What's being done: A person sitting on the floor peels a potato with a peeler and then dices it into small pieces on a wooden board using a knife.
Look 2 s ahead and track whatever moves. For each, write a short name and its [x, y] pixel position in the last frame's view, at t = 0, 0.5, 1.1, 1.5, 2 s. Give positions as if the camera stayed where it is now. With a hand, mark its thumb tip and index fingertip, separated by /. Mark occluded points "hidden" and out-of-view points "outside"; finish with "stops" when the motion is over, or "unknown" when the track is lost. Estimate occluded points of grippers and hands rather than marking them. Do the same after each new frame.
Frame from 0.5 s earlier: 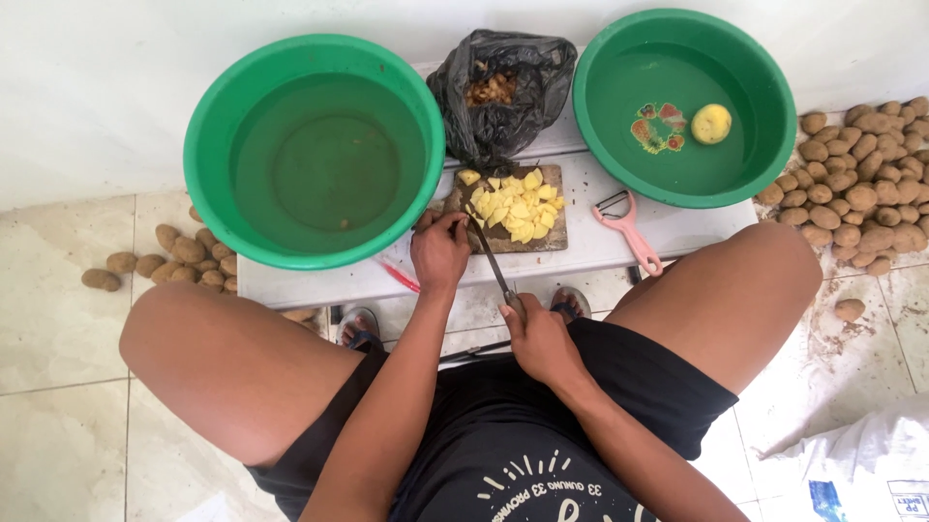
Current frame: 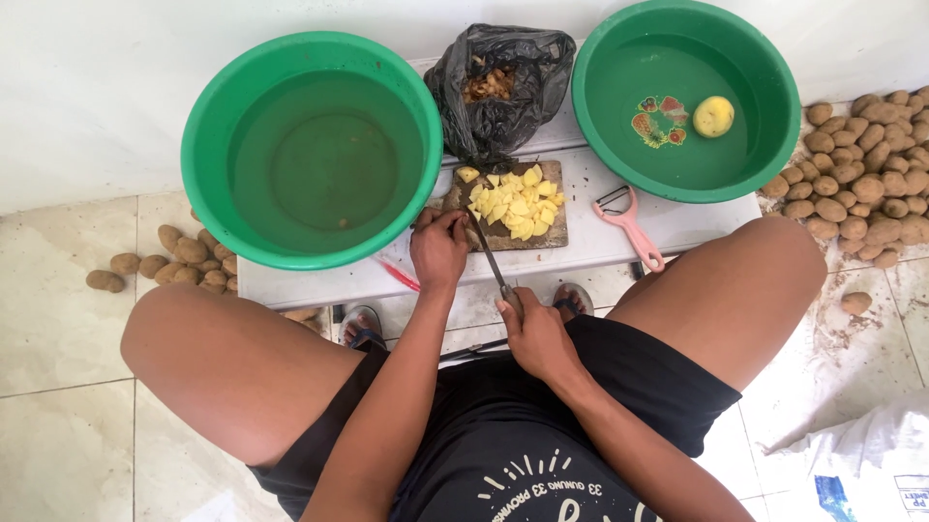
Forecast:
kitchen knife: [492, 261] [491, 262] [499, 274] [529, 254] [572, 260]
left hand: [466, 221]/[465, 217] [464, 222]/[464, 216] [464, 220]/[462, 213] [509, 224]/[477, 196] [482, 208]/[471, 193]
right hand: [505, 300]/[512, 293] [504, 298]/[511, 292] [513, 320]/[523, 309] [543, 309]/[555, 280] [583, 325]/[598, 298]

